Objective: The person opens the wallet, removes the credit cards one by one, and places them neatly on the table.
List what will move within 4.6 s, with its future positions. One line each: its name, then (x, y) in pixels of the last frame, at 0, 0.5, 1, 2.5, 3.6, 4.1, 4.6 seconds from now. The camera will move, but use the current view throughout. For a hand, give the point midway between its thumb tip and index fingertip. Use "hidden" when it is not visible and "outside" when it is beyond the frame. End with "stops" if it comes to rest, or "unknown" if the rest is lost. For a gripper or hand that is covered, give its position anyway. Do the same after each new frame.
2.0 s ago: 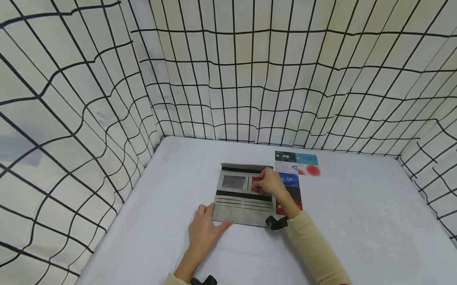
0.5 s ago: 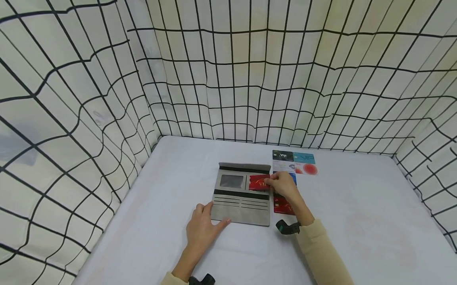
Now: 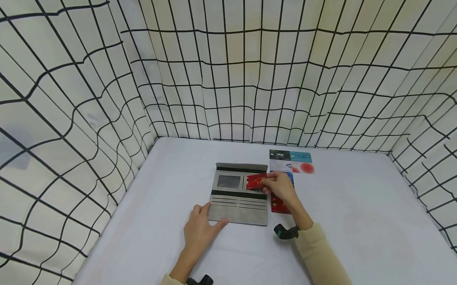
red VIP card: (256, 181) (258, 182) (261, 179) (307, 174) (307, 178) stops
right hand: (255, 178) (255, 180) (259, 178) (306, 174) (306, 181) stops

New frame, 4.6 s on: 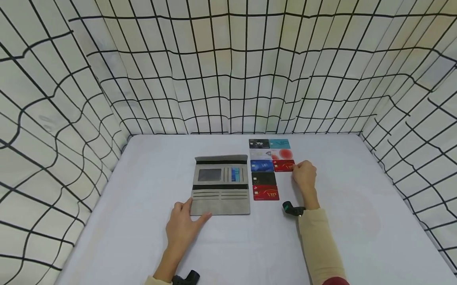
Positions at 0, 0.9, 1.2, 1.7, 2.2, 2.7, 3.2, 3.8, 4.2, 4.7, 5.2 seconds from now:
right hand: (286, 167) (253, 160) (240, 162) (229, 166) (224, 169) stops

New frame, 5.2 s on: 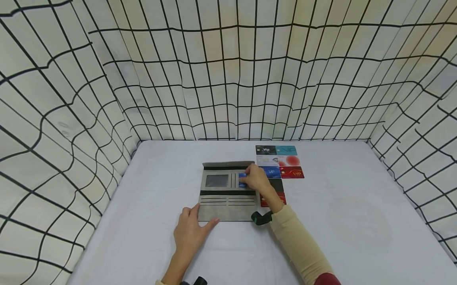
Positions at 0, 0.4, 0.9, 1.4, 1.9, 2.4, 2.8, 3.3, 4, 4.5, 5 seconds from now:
dark blue VIP card: (243, 180) (245, 180) (246, 180) (247, 179) (249, 178) (252, 176) (262, 173) (274, 172) (290, 174) (294, 180) (295, 184)
right hand: (234, 176) (238, 176) (241, 177) (243, 176) (248, 174) (252, 173) (261, 171) (275, 171) (290, 174) (295, 179) (295, 183)

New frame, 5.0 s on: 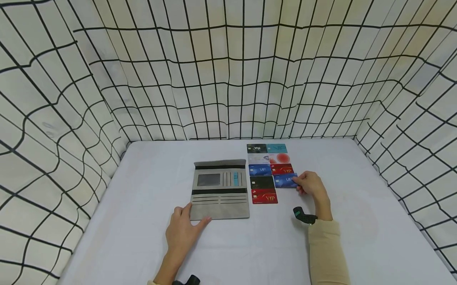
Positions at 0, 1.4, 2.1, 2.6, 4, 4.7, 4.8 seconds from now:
right hand: (286, 180) (286, 182) (284, 178) (282, 172) (264, 167) (252, 168) (250, 169)

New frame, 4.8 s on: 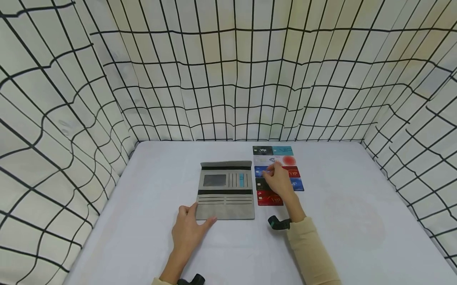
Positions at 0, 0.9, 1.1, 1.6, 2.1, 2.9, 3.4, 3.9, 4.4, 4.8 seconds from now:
right hand: (256, 170) (238, 172) (235, 174) (231, 177) (232, 178) (232, 176) (235, 176) (240, 177) stops

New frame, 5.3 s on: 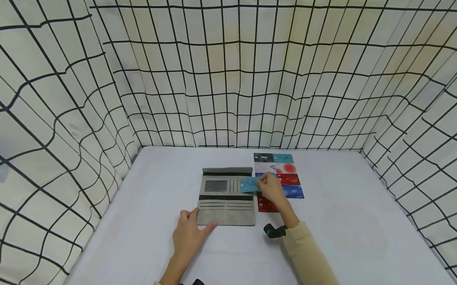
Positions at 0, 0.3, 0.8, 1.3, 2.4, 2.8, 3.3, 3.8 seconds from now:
light blue card: (250, 184) (253, 184) (267, 184) (282, 188) (298, 201) (296, 204) stops
right hand: (249, 181) (252, 179) (267, 182) (282, 185) (298, 198) (296, 201) (295, 205) (296, 206)

